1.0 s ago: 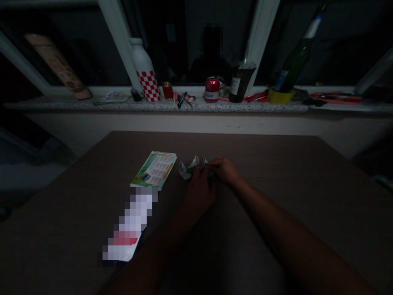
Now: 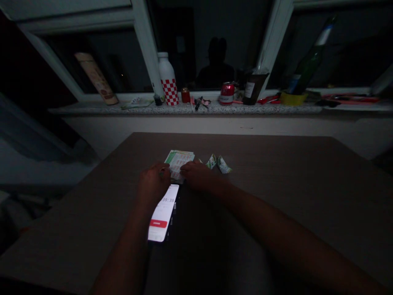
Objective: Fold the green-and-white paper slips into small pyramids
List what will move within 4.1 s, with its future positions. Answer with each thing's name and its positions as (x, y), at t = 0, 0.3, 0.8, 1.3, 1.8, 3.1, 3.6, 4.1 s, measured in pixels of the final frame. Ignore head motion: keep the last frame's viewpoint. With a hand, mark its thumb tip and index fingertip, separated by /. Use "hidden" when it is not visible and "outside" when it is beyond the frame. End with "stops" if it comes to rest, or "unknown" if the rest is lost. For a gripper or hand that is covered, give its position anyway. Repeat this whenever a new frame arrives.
green-and-white paper slip: (177, 164) (179, 165) (183, 166) (181, 167) (177, 170) (241, 210) (242, 212) (240, 214)
left hand: (167, 169)/(170, 169) (157, 171)/(161, 169) (157, 170)/(160, 169) (158, 171)/(162, 169) (158, 171)/(161, 167) (237, 222)/(243, 214) (234, 221)/(244, 216) (224, 208)/(229, 201)
right hand: (186, 179)/(183, 178) (186, 180)/(185, 180) (182, 182)/(188, 177) (180, 177)/(187, 174) (181, 166)/(183, 168) (250, 206)/(245, 203) (245, 209)/(243, 201) (245, 210)/(242, 205)

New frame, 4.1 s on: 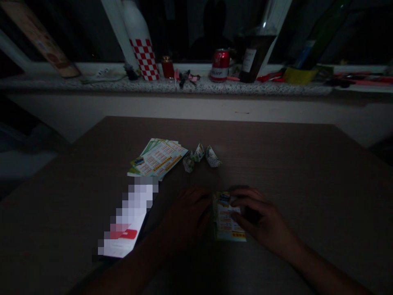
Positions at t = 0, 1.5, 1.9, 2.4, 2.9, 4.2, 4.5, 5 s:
left hand: (209, 212)/(216, 203) (209, 208)/(210, 200) (208, 207)/(210, 199) (207, 202)/(210, 199) (207, 200)/(210, 199) (216, 211)/(218, 201) (226, 225)/(233, 219) (226, 226)/(236, 220)
right hand: (234, 214)/(231, 209) (231, 216)/(228, 211) (231, 216)/(228, 211) (231, 216)/(228, 211) (231, 216)/(227, 211) (231, 217)/(227, 212) (230, 215)/(226, 214) (240, 211)/(238, 216)

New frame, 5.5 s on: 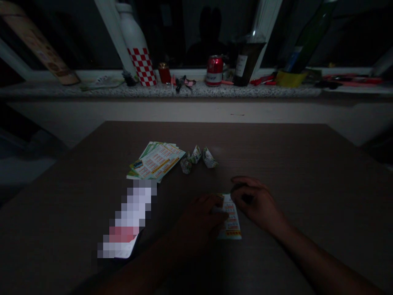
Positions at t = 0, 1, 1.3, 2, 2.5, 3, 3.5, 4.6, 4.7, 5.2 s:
green-and-white paper slip: (229, 217) (228, 216) (225, 215) (228, 207) (226, 211) (226, 211) (227, 212) (229, 211) (229, 214) (223, 243)
left hand: (222, 224)/(230, 220) (222, 224)/(231, 218) (217, 222)/(220, 189) (218, 213)/(222, 212) (223, 223)/(227, 225) (217, 217)/(222, 219) (216, 217)/(221, 220) (204, 199)/(209, 198) (202, 195)/(206, 194) (216, 202)/(217, 200)
right hand: (235, 195)/(233, 199) (245, 235)/(232, 192) (243, 230)/(230, 193) (240, 213)/(237, 213) (233, 221)/(231, 222) (235, 219)/(235, 223) (239, 219)/(238, 222) (257, 213)/(260, 216) (260, 216)/(258, 220) (239, 239)/(227, 235)

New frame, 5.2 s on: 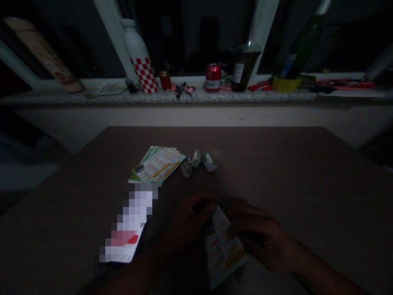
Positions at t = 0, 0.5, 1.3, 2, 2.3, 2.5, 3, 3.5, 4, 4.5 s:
green-and-white paper slip: (223, 246) (222, 249) (232, 220) (228, 224) (228, 224) (228, 223) (225, 222) (225, 221) (222, 213) (219, 208)
left hand: (217, 205)/(217, 204) (219, 209)/(219, 202) (227, 225)/(225, 221) (223, 216)/(225, 218) (224, 216)/(226, 219) (223, 215)/(225, 218) (219, 212)/(223, 216) (216, 208)/(218, 211) (212, 204)/(215, 207) (210, 200)/(211, 202)
right hand: (239, 242)/(227, 238) (239, 255)/(224, 247) (231, 227)/(234, 220) (232, 218)/(231, 217) (232, 218)/(230, 216) (232, 219)/(231, 215) (234, 216)/(232, 218) (234, 214)/(234, 218) (232, 214)/(231, 218) (230, 214)/(229, 220)

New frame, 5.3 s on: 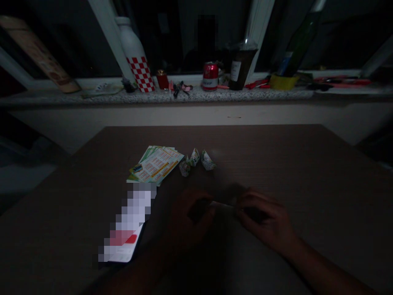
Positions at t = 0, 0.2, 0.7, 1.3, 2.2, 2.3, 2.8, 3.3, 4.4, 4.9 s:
green-and-white paper slip: (222, 206) (226, 208) (227, 217) (220, 203) (220, 211) (224, 214) (216, 214) (218, 214) (223, 220) (224, 214)
left hand: (211, 208)/(211, 202) (215, 212)/(219, 212) (223, 227)/(230, 231) (206, 213)/(211, 213) (212, 208)/(213, 194) (213, 207)/(216, 204) (205, 201)/(201, 207) (204, 197)/(206, 202) (217, 240)/(226, 235) (215, 224)/(216, 225)
right hand: (238, 211)/(236, 212) (238, 214)/(236, 214) (234, 227)/(231, 229) (252, 207)/(253, 212) (234, 215)/(227, 212) (236, 215)/(227, 212) (238, 214)/(229, 207) (236, 210)/(232, 211) (232, 217)/(225, 213) (233, 224)/(225, 216)

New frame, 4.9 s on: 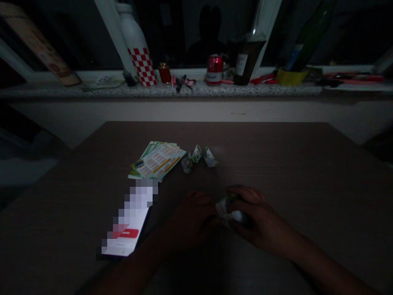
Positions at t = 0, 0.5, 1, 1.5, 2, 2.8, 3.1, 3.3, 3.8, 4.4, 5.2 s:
green-and-white paper slip: (227, 211) (227, 210) (228, 210) (227, 209) (222, 212) (225, 205) (226, 205) (227, 210) (230, 214) (229, 213) (221, 222)
left hand: (218, 221)/(219, 222) (218, 216)/(217, 215) (217, 217)/(216, 213) (224, 219)/(216, 212) (201, 214)/(201, 214) (216, 216)/(220, 216) (216, 211)/(217, 212) (218, 216)/(220, 218) (224, 221)/(221, 223) (216, 214)/(218, 214) (217, 205)/(216, 190)
right hand: (235, 221)/(228, 213) (232, 220)/(230, 220) (232, 224)/(230, 221) (234, 225)/(220, 214) (235, 224)/(220, 214) (235, 222)/(222, 215) (238, 214)/(233, 212) (238, 218)/(234, 219) (235, 228)/(233, 234) (246, 221)/(243, 227) (230, 213)/(229, 212)

